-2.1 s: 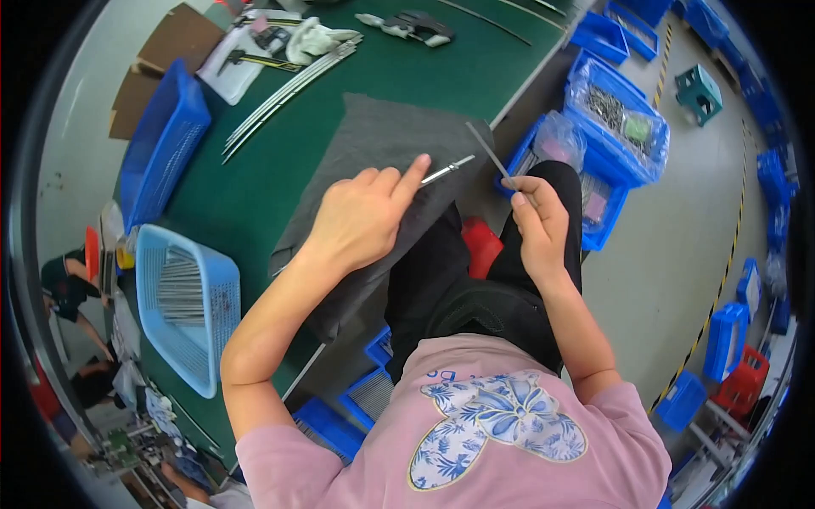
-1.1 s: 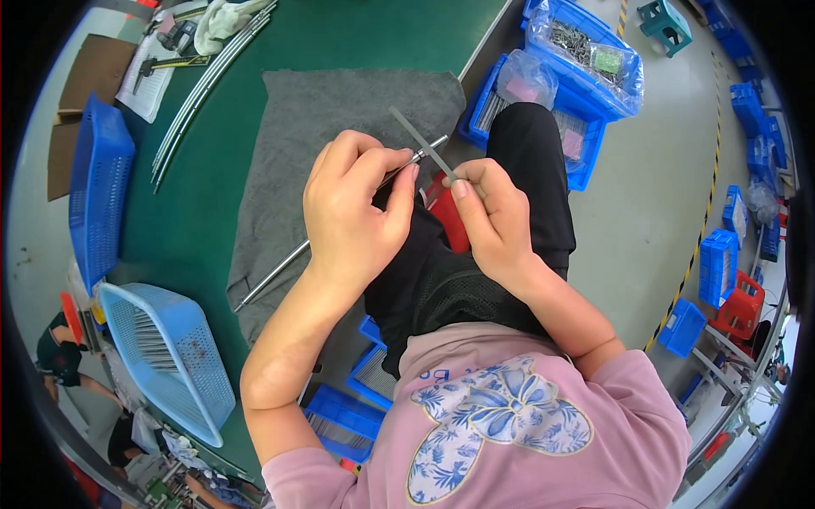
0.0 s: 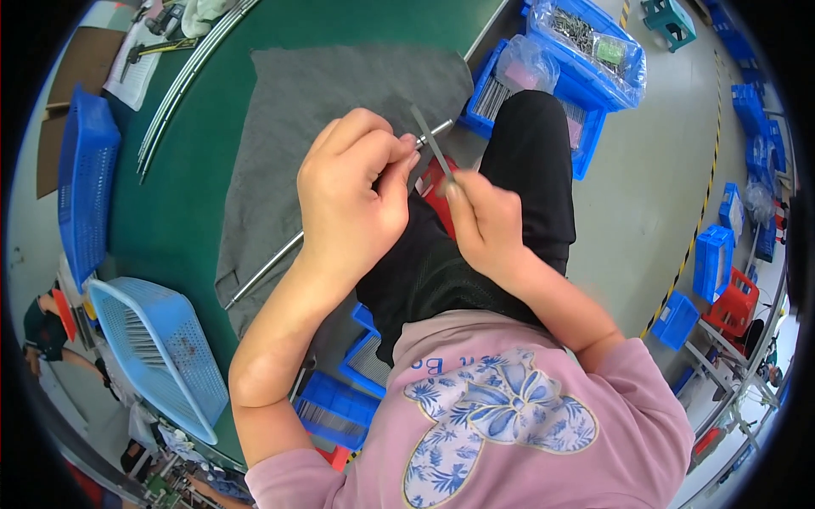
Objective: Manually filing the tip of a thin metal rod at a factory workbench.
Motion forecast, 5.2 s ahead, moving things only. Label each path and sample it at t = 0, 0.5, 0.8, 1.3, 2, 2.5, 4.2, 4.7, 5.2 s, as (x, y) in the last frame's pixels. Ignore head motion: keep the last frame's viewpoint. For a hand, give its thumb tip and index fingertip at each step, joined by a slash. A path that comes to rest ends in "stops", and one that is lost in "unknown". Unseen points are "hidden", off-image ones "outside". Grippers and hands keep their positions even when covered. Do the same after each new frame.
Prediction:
flat metal hand file: (434, 146) (423, 127) (431, 139) (413, 114) (435, 151) (432, 157) (458, 169) (439, 162) (408, 118)
right hand: (441, 185)/(444, 185) (437, 177)/(440, 174) (441, 179)/(446, 178) (428, 168)/(434, 165) (452, 194)/(462, 195) (441, 191)/(453, 193) (476, 214)/(467, 210) (461, 205)/(455, 201) (437, 175)/(442, 170)

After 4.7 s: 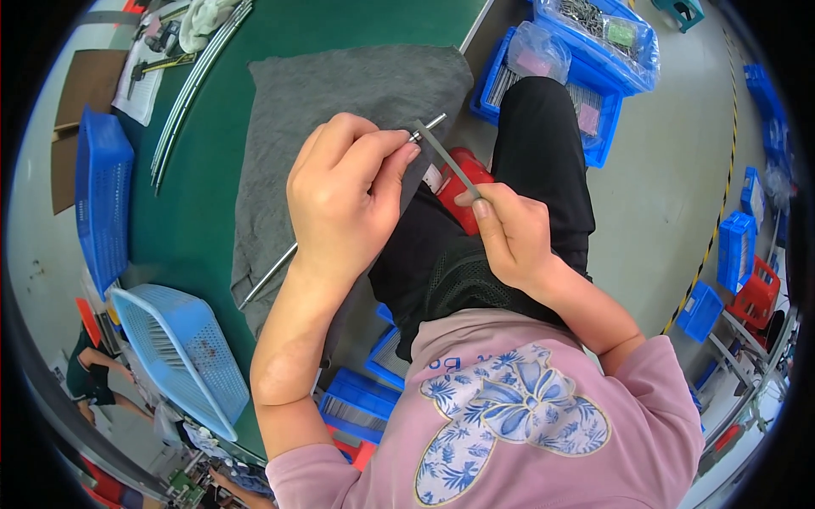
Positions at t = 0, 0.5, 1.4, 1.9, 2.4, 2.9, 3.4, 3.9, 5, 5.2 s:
thin steel rod with collar: (339, 207) (341, 207) (343, 212) (341, 210) (341, 208) (340, 208) (331, 205) (333, 207) (289, 173) (306, 201)
flat metal hand file: (448, 159) (412, 117) (430, 133) (412, 118) (391, 98) (405, 116) (448, 140) (473, 122) (471, 95) (462, 93)
right hand: (474, 202)/(467, 198) (445, 173)/(451, 168) (450, 177)/(455, 176) (439, 172)/(444, 160) (430, 152)/(435, 147) (432, 161)/(443, 165) (468, 182)/(470, 177) (481, 170)/(484, 170) (463, 151)/(437, 160) (434, 136)/(430, 144)

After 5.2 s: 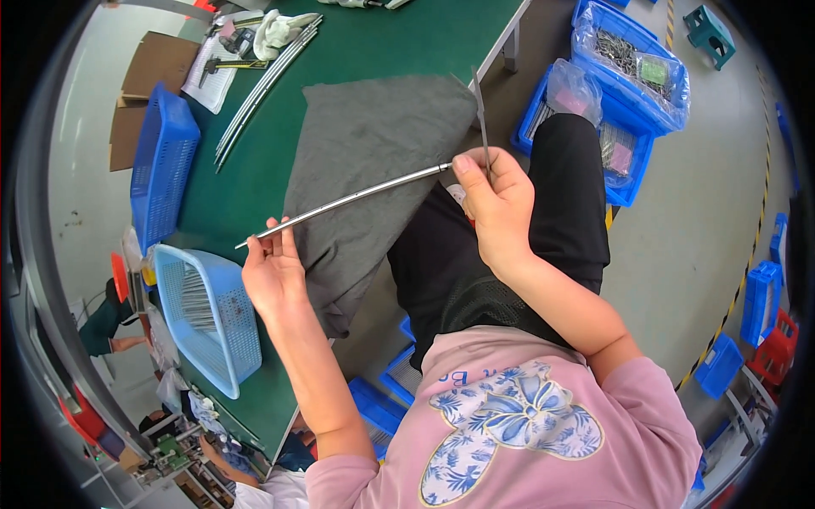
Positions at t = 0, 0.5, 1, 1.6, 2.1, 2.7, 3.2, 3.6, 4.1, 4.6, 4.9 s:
thin steel rod with collar: (349, 199) (369, 178) (366, 188) stops
flat metal hand file: (483, 121) (477, 90) (460, 95) (474, 188) (475, 191) (449, 149) (459, 163) (443, 131) (439, 128) (456, 164) (452, 155)
left hand: (243, 239)/(254, 227) (315, 241)/(290, 224) (423, 164)/(422, 154) (424, 166)/(422, 160) stops
right hand: (458, 155)/(455, 162) (465, 126)/(465, 148) (468, 136)/(472, 148) (490, 226)/(483, 224) (493, 228)/(483, 225) (473, 204)/(468, 198) (466, 198)/(463, 199) (457, 186)/(456, 182) (458, 189)/(460, 182) (458, 202)/(463, 197) (462, 201)/(466, 197)

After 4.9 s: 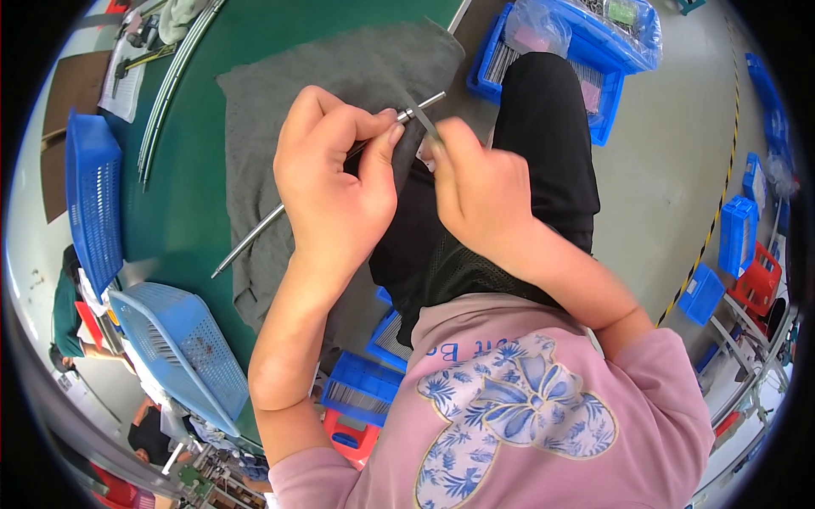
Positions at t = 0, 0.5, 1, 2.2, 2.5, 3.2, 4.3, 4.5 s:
flat metal hand file: (419, 113) (428, 128) (437, 148) (458, 176) (449, 145) (461, 123) (428, 115) (429, 132)
left hand: (390, 128)/(382, 132) (391, 132)/(385, 133) (388, 132)/(382, 134) (382, 128)/(381, 117) (383, 127)/(386, 115) (385, 131)/(385, 121) (401, 129)/(397, 127) (395, 127)/(386, 128)
right hand: (438, 167)/(442, 162) (444, 176)/(444, 169) (450, 181)/(447, 178) (476, 220)/(473, 210) (471, 204)/(464, 187) (483, 181)/(479, 143) (471, 182)/(444, 136) (458, 178)/(431, 134)

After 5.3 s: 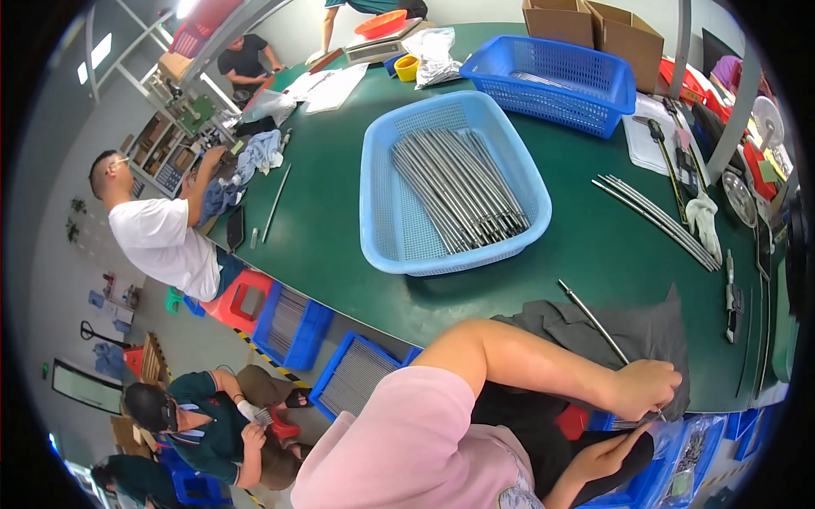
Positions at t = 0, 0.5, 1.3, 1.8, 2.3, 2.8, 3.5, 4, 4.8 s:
thin steel rod with collar: (611, 344) (607, 346) (616, 354) (618, 356) (624, 358) (623, 361) (616, 360) stops
flat metal hand file: (649, 421) (658, 423) (655, 389) (654, 387) (603, 435) (605, 432) (627, 412) (636, 406) (635, 401)
left hand: (651, 409)/(648, 404) (648, 418)/(647, 412) (637, 393)/(640, 391) (636, 391)/(641, 388) (637, 388)/(648, 386) (635, 387)/(644, 388) (635, 391)/(642, 389) stops
right hand: (635, 430)/(657, 415) (636, 434)/(658, 419) (609, 426)/(644, 401) (608, 423)/(645, 400) (569, 461)/(603, 443) (572, 458)/(606, 441) (588, 443)/(624, 424) (599, 444)/(635, 414) (606, 425)/(635, 402)

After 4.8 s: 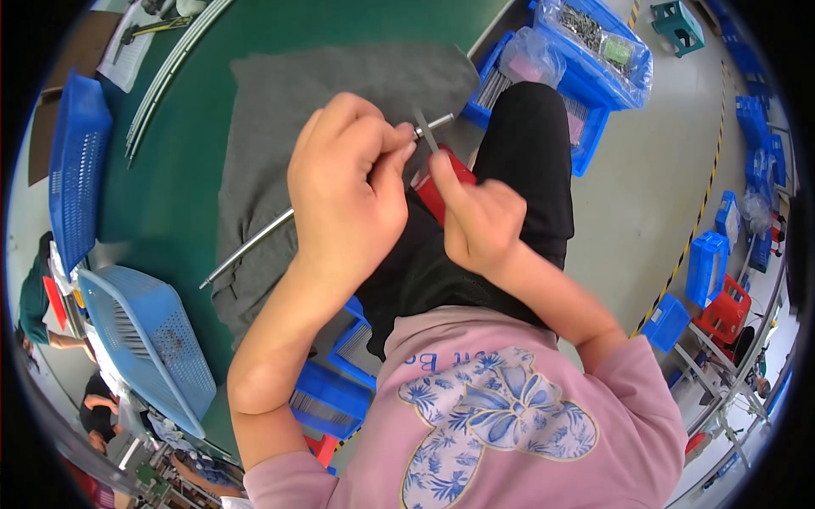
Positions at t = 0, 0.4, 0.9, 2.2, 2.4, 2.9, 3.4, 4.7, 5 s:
thin steel rod with collar: (322, 191) (322, 195) (323, 193) (321, 192) (318, 191) (319, 188) (214, 105) (179, 72) (179, 72)
flat metal hand file: (429, 137) (423, 122) (412, 97) (430, 162) (461, 169) (449, 140) (523, 137) (520, 124) (502, 115)
left hand: (400, 149)/(396, 149) (399, 149)/(390, 154) (400, 148)/(389, 150) (390, 146)/(389, 141) (388, 146)/(392, 137) (390, 145)/(388, 135) (286, 23)/(282, 15) (114, 311)/(107, 306) unknown
right hand: (451, 187)/(424, 145) (450, 191)/(425, 151) (438, 180)/(411, 139) (467, 207)/(445, 173) (481, 214)/(470, 180) (476, 212)/(459, 164) (524, 192)/(525, 151) (526, 180)/(524, 139) (508, 178)/(508, 138)

